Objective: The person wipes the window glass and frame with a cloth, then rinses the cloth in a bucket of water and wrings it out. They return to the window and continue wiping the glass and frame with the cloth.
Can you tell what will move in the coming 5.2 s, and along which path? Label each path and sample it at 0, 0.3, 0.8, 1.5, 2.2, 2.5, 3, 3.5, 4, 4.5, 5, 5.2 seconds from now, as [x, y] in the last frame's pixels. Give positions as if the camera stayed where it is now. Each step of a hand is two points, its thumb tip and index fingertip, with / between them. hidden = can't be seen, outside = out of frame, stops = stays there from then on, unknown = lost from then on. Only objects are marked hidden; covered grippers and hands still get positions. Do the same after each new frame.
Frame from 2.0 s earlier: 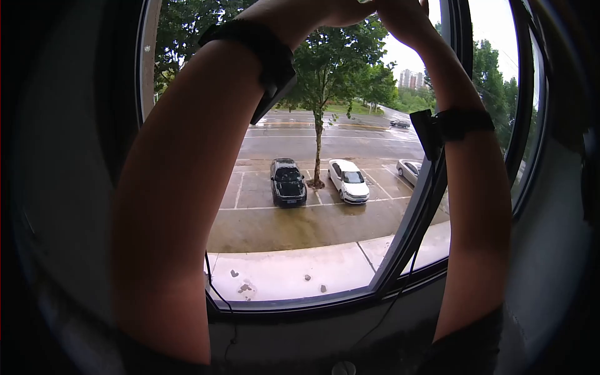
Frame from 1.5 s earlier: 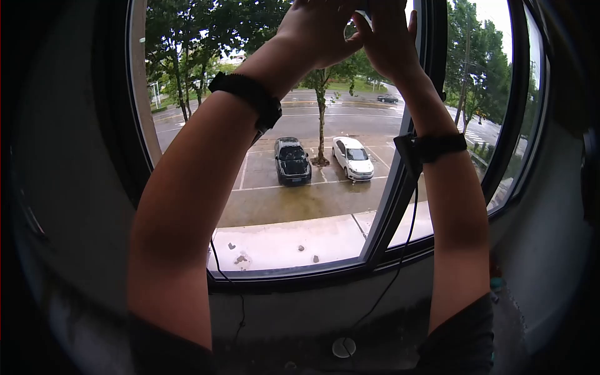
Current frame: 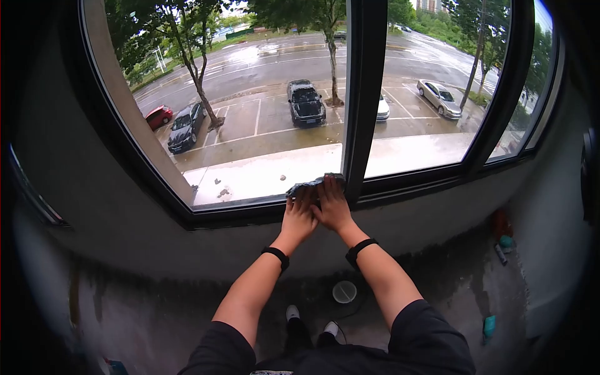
gray-blue cleaning cloth: [315, 187] [317, 191] [318, 158] [323, 72] outside outside hidden hidden hidden hidden outside [104, 2]
left hand: [317, 213]/[314, 192] [314, 215]/[313, 195] [310, 188]/[319, 164] [307, 126]/[320, 92] outside outside outside outside outside outside outside [115, 0]/outside
right hand: [311, 207]/[320, 183] [311, 208]/[320, 185] [307, 175]/[329, 152] [304, 101]/[336, 67] outside unknown

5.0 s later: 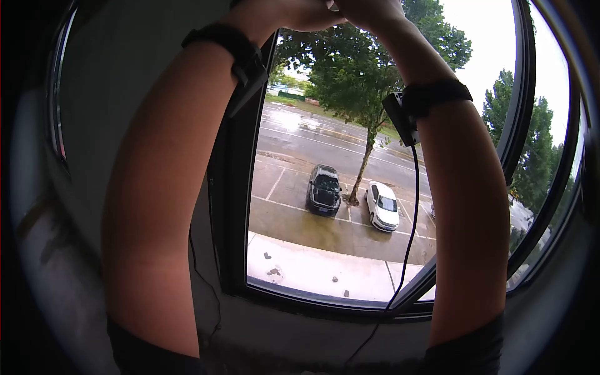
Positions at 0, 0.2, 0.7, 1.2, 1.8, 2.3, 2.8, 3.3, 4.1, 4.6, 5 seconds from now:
gray-blue cleaning cloth: [336, 0] [329, 11] [312, 40] [296, 114] [262, 214] [259, 272] [266, 280] [310, 289] [370, 222] [384, 132] [398, 54]
black-framed sliding window pane: [366, 131] [366, 131] [366, 131] [366, 131] [366, 131] [366, 131] [357, 198] [368, 202] [422, 137] stops
left hand: [358, 14]/outside [348, 26]/outside [314, 72]/[302, 21] [296, 170]/[306, 121] [276, 258]/[263, 235] [285, 299]/[265, 278] [297, 302]/[274, 283] [335, 314]/[317, 293] [371, 263]/[379, 233] [381, 200]/[394, 157] [396, 129]/[406, 76]
right hand: outside outside [296, 33]/[324, 1] [265, 140]/[291, 92] [249, 250]/[254, 216] [259, 297]/[253, 273] [272, 303]/[260, 281] [315, 312]/[306, 290] [363, 249]/[377, 214] [373, 167]/[393, 125] [385, 88]/[409, 48]

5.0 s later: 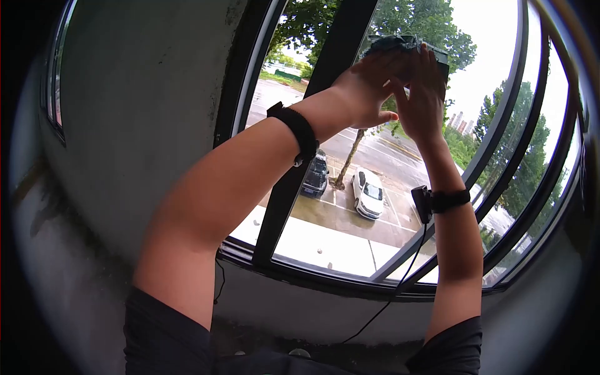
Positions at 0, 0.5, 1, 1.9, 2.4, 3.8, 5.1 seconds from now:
gray-blue cleaning cloth: [407, 53] [422, 3] [427, 6] [387, 90] [333, 208] [416, 45] outside
right hand: [392, 79]/[417, 49] [402, 19]/outside unknown

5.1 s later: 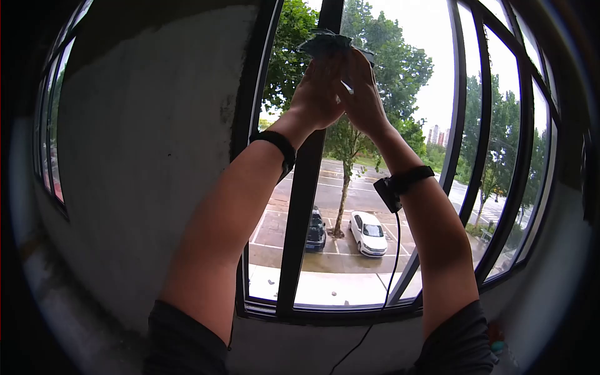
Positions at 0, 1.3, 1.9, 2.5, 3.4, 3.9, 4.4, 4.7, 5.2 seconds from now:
gray-blue cleaning cloth: [336, 49] [325, 88] [312, 173] [297, 259] [292, 303] [291, 296] [300, 240] [309, 179] [323, 90]
left hand: [348, 91]/[346, 56] [326, 124]/[330, 90] [307, 210]/[311, 179] [292, 284]/[294, 264] [285, 323]/[286, 307] [286, 321]/[285, 299] [295, 272]/[298, 247] [309, 221]/[307, 188] [330, 133]/[325, 102]
right hand: [332, 83]/[348, 50] [304, 112]/[324, 78] [291, 205]/[309, 170] [281, 281]/[293, 258] [278, 322]/[290, 302] [277, 313]/[285, 294] [281, 265]/[293, 237] [291, 208]/[306, 175] [309, 113]/[325, 79]

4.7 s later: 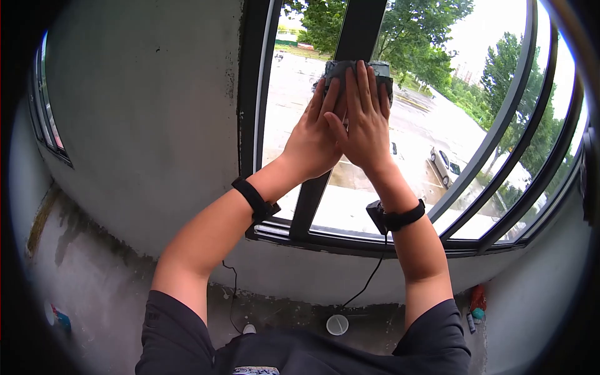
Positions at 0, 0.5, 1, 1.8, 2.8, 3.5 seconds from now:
gray-blue cleaning cloth: [355, 77] outside outside [519, 51] [476, 165] [388, 175]
left hand: [347, 133]/[352, 88] [390, 23]/outside outside [510, 82]/[517, 61] [452, 187]/[470, 166] [369, 206]/[385, 177]
right hand: [326, 114]/[351, 71] outside outside [509, 53]/[522, 42] [463, 173]/[484, 162] [367, 188]/[398, 165]

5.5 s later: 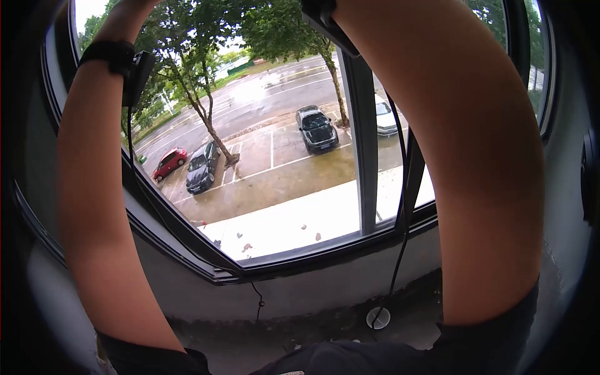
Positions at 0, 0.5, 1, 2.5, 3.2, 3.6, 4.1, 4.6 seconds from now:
gray-blue cleaning cloth: hidden hidden hidden [203, 181] [118, 40] [114, 21] hidden hidden

